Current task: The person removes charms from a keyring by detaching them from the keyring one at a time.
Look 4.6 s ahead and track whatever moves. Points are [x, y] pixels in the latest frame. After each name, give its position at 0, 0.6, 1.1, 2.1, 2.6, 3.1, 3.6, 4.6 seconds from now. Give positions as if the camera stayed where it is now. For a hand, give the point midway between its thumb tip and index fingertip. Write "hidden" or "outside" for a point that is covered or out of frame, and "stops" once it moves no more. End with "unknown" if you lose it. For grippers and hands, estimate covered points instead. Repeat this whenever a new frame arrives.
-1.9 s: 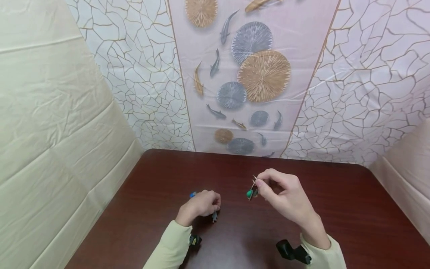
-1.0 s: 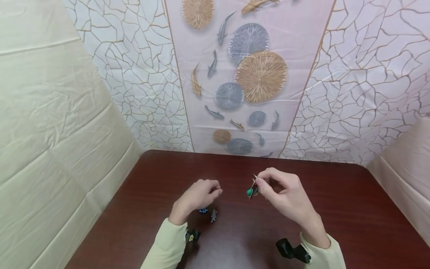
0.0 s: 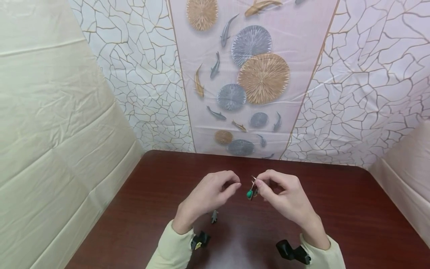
left hand: [244, 185] [254, 189] [255, 188] [254, 181] [254, 182] [255, 181] [256, 180] [258, 183]

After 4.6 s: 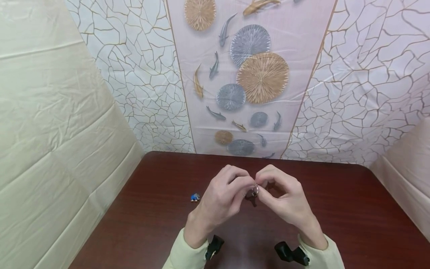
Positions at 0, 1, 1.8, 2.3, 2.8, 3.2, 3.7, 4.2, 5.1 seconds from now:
left hand: [258, 184] [256, 187] [256, 190] [255, 190] [254, 190] [254, 189] [254, 191] [251, 190] [251, 186]

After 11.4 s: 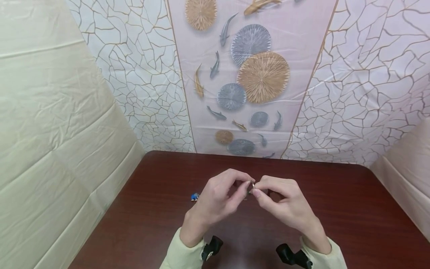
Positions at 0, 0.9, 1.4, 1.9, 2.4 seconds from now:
metal keyring with keys: [253, 187] [264, 194] [275, 203] [286, 205] [294, 215]
green charm: hidden [241, 194] [235, 203] [233, 217] [236, 233]
left hand: [253, 182] [245, 183] [241, 192] [240, 206] [243, 221]
right hand: [257, 193] [271, 195] [281, 201] [290, 200] [296, 205]

